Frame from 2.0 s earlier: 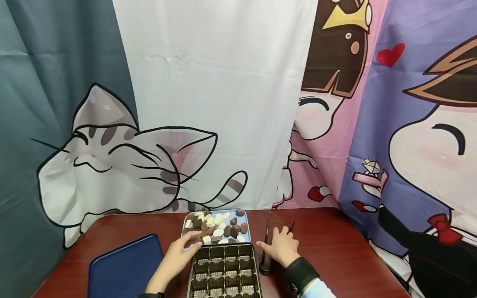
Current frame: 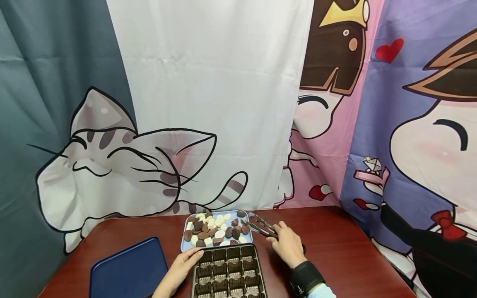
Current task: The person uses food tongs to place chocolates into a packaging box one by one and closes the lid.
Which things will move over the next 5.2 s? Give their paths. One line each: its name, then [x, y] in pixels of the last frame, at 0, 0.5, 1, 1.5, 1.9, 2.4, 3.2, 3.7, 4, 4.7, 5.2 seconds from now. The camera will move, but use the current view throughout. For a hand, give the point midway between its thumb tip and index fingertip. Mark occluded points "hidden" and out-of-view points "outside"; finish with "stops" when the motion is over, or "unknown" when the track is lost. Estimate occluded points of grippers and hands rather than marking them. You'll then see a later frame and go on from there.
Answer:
black and steel food tongs: [274, 234] [262, 230] [259, 230] [261, 230] [258, 230] [245, 252] [253, 246] [268, 238] [265, 240] [267, 237] [263, 242]
round brown chocolate: [235, 223] [235, 223] [234, 222] [233, 221] [225, 221] [205, 246] [205, 265] stops
left hand: [198, 249] [198, 250] [199, 250] [198, 250] [194, 248] [199, 237] [195, 248] stops
right hand: [263, 234] [254, 235] [251, 234] [252, 234] [248, 235] [234, 255] [242, 251] [258, 242] [256, 244] [257, 241] [252, 246]

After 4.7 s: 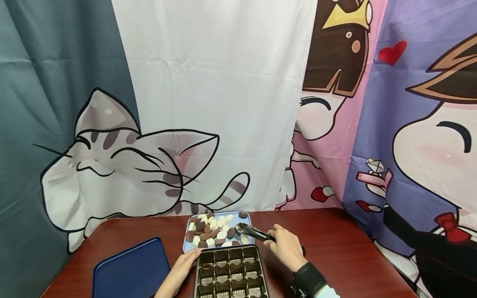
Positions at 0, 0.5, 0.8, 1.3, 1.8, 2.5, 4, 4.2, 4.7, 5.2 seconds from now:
black and steel food tongs: [269, 238] [266, 243] [261, 254] [261, 256] [272, 239] [261, 237] [271, 242] [272, 253] [272, 255] [274, 243]
glossy dark chocolate: [238, 230] [229, 233] [223, 248] [222, 261] stops
dark oval chocolate: [231, 233] [231, 233] [231, 233] [231, 233] [231, 233] [231, 233] [236, 231] [235, 243] [236, 260] [236, 260]
right hand: [260, 242] [254, 247] [250, 258] [251, 260] [260, 244] [253, 239] [262, 249] [262, 259] [262, 264] [265, 250]

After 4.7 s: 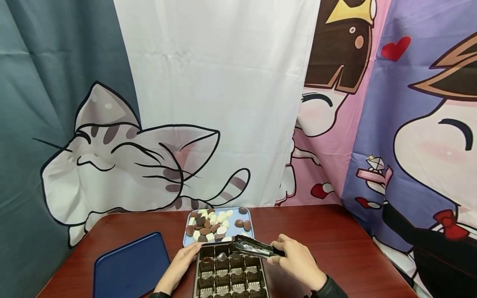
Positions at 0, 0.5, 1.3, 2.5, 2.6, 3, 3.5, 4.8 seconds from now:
black and steel food tongs: [272, 251] [274, 239] [266, 222] [268, 222] [269, 224] [276, 238] [278, 248] [267, 226]
brown oval chocolate: [247, 225] [247, 225] [247, 225] [244, 223] [244, 225] [248, 239] [250, 253] [250, 253]
right hand: [262, 259] [265, 246] [260, 228] [260, 228] [261, 230] [266, 243] [268, 253] [261, 229]

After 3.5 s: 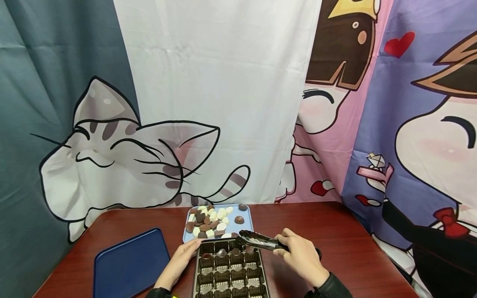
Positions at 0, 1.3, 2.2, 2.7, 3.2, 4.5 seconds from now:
black and steel food tongs: [278, 245] [267, 223] [265, 226] [262, 225] [246, 246] [254, 221]
milk chocolate oval: [239, 220] [239, 220] [238, 221] [227, 216] [207, 243] [206, 270]
right hand: [268, 250] [261, 226] [259, 229] [253, 229] [241, 251] [247, 222]

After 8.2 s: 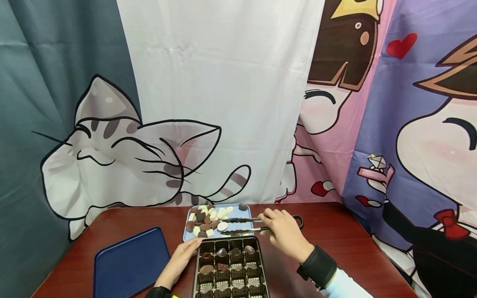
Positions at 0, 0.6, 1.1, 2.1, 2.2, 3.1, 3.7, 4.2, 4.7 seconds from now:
black and steel food tongs: [262, 224] [254, 222] [252, 221] [255, 221] [257, 221] [275, 249] [278, 236] [278, 222] [271, 225]
white oval chocolate: [222, 226] [222, 226] [223, 224] [224, 221] [224, 220] [236, 250] [236, 265] stops
right hand: [254, 228] [249, 222] [245, 223] [249, 224] [249, 223] [267, 253] [268, 241] [271, 226] [265, 229]

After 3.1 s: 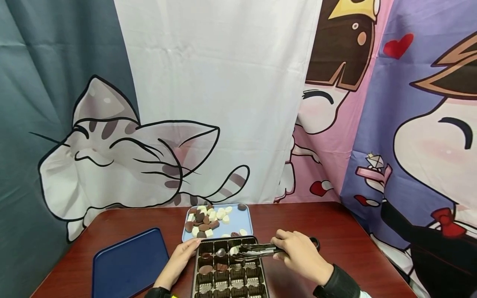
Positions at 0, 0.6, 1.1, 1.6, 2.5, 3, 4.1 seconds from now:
black and steel food tongs: [274, 249] [276, 236] [277, 222] [270, 225] [275, 221] [284, 224] [281, 232]
white oval chocolate: [235, 250] [235, 265] stops
cream white chocolate: [243, 232] [243, 232] [243, 232] [244, 231] [246, 220] [250, 219] [251, 265]
right hand: [266, 253] [267, 241] [270, 225] [264, 229] [268, 226] [275, 229] [270, 237]

